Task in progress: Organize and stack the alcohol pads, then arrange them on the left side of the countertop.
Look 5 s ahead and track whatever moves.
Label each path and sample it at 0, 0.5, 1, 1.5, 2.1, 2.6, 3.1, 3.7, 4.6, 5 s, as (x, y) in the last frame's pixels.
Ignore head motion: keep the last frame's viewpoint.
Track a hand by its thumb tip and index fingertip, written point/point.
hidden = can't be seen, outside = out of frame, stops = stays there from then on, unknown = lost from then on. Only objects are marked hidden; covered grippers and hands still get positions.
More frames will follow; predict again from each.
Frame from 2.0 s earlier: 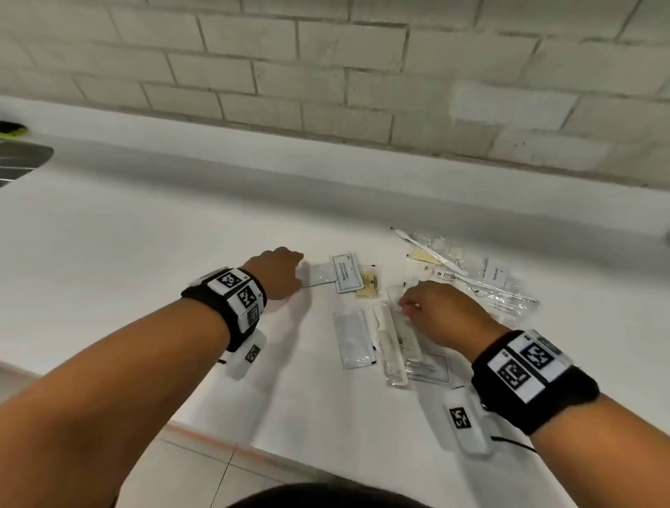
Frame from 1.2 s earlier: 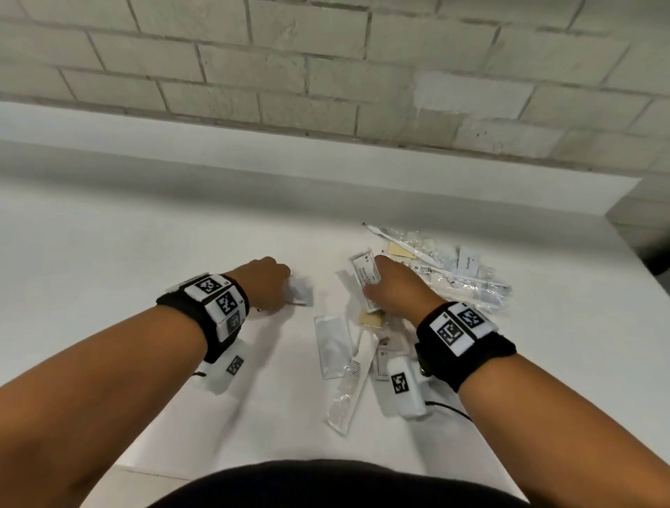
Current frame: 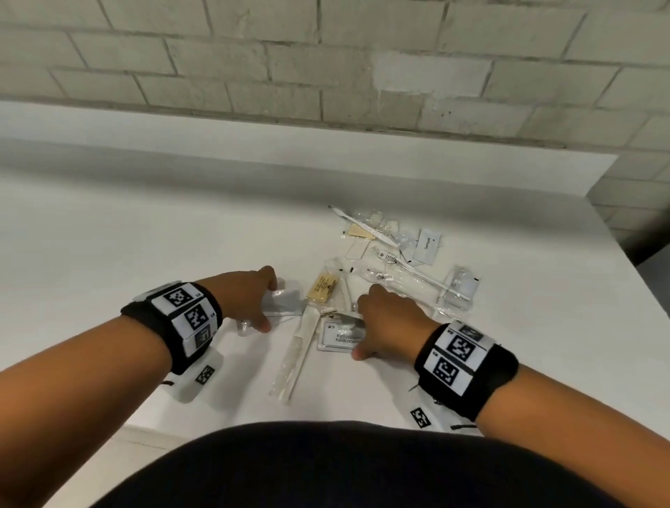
stack of white alcohol pad sachets: (341, 334) (373, 274) (339, 244) (332, 238) (335, 235) (343, 241) (340, 232) (320, 226) (365, 234) (392, 234)
left hand: (267, 330)/(270, 293) (319, 261)/(317, 247) (341, 249)/(338, 235) (332, 240)/(332, 226) (337, 235)/(338, 228) (346, 245)/(351, 227) (336, 236)/(351, 238) (331, 222)/(335, 209) (315, 184)/(341, 201) (321, 237)/(327, 221)
right hand: (353, 354)/(360, 315) (381, 269)/(394, 274) (399, 225)/(388, 238) (390, 275)/(392, 248) (410, 221)/(422, 212) (363, 227)/(363, 233) (377, 196)/(367, 214) (355, 269)/(334, 250) (361, 219)/(365, 217) (395, 227)/(390, 220)

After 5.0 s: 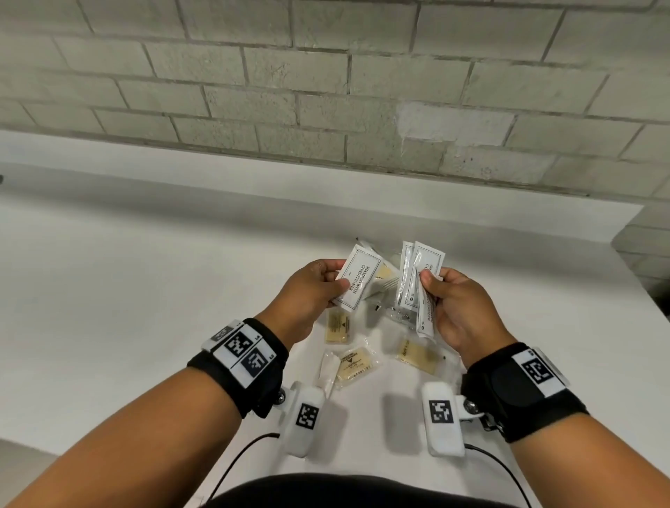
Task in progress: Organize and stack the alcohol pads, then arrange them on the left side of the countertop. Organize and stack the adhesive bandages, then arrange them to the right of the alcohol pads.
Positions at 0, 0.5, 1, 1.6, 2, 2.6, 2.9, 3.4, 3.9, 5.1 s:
stack of white alcohol pad sachets: (419, 283) (376, 280) (372, 290) (339, 274) (305, 284) (299, 286) (296, 281) (305, 217) (312, 200) (319, 206)
white toothbrush in clear wrapper: hidden hidden hidden (377, 256) (377, 256) (377, 256) (377, 256) hidden hidden (382, 320)
left hand: (347, 283)/(352, 267) (381, 261)/(397, 266) (389, 291)/(398, 288) (354, 266)/(352, 242) (293, 269)/(289, 260) (287, 297)/(289, 282) (285, 292)/(294, 276) (290, 222)/(298, 214) (298, 209)/(303, 200) (359, 314)/(361, 309)
right hand: (421, 276)/(416, 269) (374, 262)/(376, 270) (371, 342)/(355, 242) (346, 280)/(334, 277) (312, 288)/(312, 283) (298, 279)/(312, 265) (315, 294)/(312, 281) (319, 230)/(321, 220) (321, 218)/(326, 200) (425, 353)/(418, 345)

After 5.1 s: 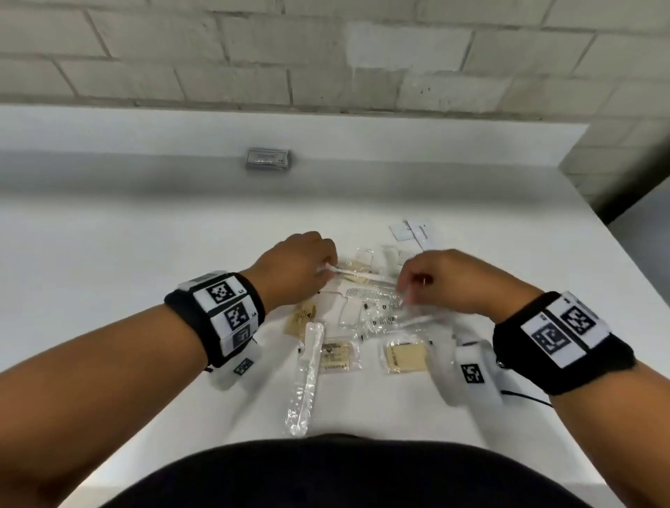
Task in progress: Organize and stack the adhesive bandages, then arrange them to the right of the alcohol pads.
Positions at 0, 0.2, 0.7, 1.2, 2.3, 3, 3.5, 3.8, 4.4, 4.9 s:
stack of tan bandage packets: (300, 318) (300, 318) (300, 318) (300, 318) (300, 318) (309, 288) (321, 238) (312, 229) (327, 239) (323, 249)
white comb in clear wrapper: (306, 378) (308, 396) (312, 335) hidden hidden (317, 336) stops
left hand: (334, 271)/(335, 266) (331, 341)/(302, 334) (307, 361)/(298, 322) (362, 382)/(352, 351) (394, 373)/(394, 345) (317, 305)/(287, 287) (341, 244)/(343, 237) (324, 231)/(325, 227) (337, 237)/(337, 235) (333, 248)/(341, 247)
right hand: (407, 299)/(398, 293) (426, 361)/(412, 347) (430, 368)/(417, 322) (406, 275)/(404, 272) (384, 278)/(381, 253) (353, 275)/(351, 252) (364, 277)/(342, 256) (357, 232)/(362, 215) (359, 227)/(364, 227) (370, 232)/(362, 205)

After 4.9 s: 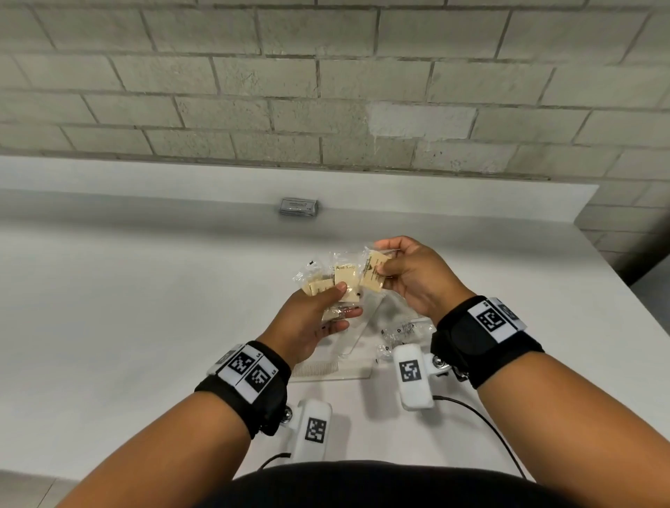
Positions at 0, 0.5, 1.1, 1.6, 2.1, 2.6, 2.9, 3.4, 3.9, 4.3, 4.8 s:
stack of tan bandage packets: (335, 283) (331, 283) (328, 270) (331, 270) (321, 276) (309, 282) (236, 304) (225, 294) (243, 281) (247, 280) (283, 314)
left hand: (346, 284)/(353, 284) (343, 283)/(352, 282) (337, 276)/(333, 268) (343, 277)/(347, 277) (325, 266)/(340, 267) (329, 291)/(334, 278) (245, 301)/(265, 297) (235, 279)/(249, 282) (258, 281)/(254, 275) (254, 270)/(255, 272) (247, 285)/(253, 283)
right hand: (380, 272)/(373, 248) (374, 255)/(380, 250) (376, 263)/(370, 256) (351, 287)/(356, 275) (375, 258)/(371, 250) (329, 275)/(328, 254) (311, 314)/(306, 298) (252, 290)/(249, 277) (279, 277)/(275, 269) (273, 307)/(273, 297) (293, 316)/(289, 291)

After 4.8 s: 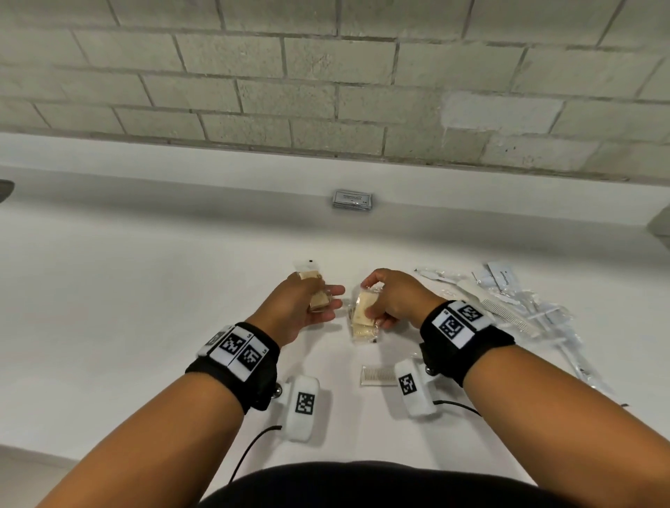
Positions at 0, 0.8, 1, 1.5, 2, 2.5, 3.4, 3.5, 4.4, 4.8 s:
stack of tan bandage packets: (364, 314) (362, 321) (362, 321) (362, 321) (362, 321) (365, 314) (341, 312) (344, 310) (359, 315) (360, 301)
left hand: (325, 282)/(331, 280) (323, 269)/(330, 267) (330, 272)/(334, 268) (326, 251)/(335, 253) (355, 280)/(357, 284) (346, 295)/(340, 302) (349, 325)/(340, 276) (344, 317)/(337, 276) (337, 313)/(326, 333) (352, 308)/(347, 308)
right hand: (368, 315)/(363, 290) (361, 296)/(352, 296) (367, 283)/(360, 267) (368, 250)/(368, 251) (366, 263)/(366, 264) (368, 296)/(366, 293) (344, 317)/(339, 310) (346, 321)/(342, 298) (366, 307)/(377, 313) (372, 306)/(378, 308)

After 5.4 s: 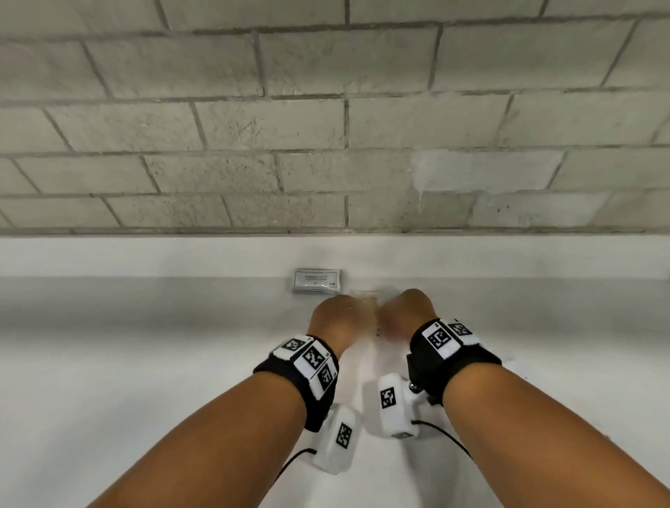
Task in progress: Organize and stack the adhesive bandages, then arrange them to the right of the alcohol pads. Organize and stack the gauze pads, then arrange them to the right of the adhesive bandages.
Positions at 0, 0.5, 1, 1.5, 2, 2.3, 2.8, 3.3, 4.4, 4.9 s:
stack of tan bandage packets: (366, 311) (364, 283) stops
bunch of white gauze packets: (523, 395) (523, 395) (523, 395) (523, 395) (530, 399) (535, 402) (548, 377) (575, 477) (603, 449) (481, 438)
left hand: (369, 321)/(361, 303) (352, 295)/(361, 281) (397, 361)/(398, 347) (472, 485)/(476, 447) (509, 467)/(518, 439) (544, 397)/(522, 373) (555, 393)/(530, 352) outside/(554, 465) (613, 460)/(603, 435) (505, 486)/(509, 471)
right hand: (379, 311)/(380, 309) (379, 282)/(378, 281) (489, 321)/(484, 326) outside/(559, 487) (569, 448)/(526, 415) (603, 474)/(599, 440) outside (629, 474)/(642, 445) (630, 486)/(635, 470) (560, 452)/(583, 456)

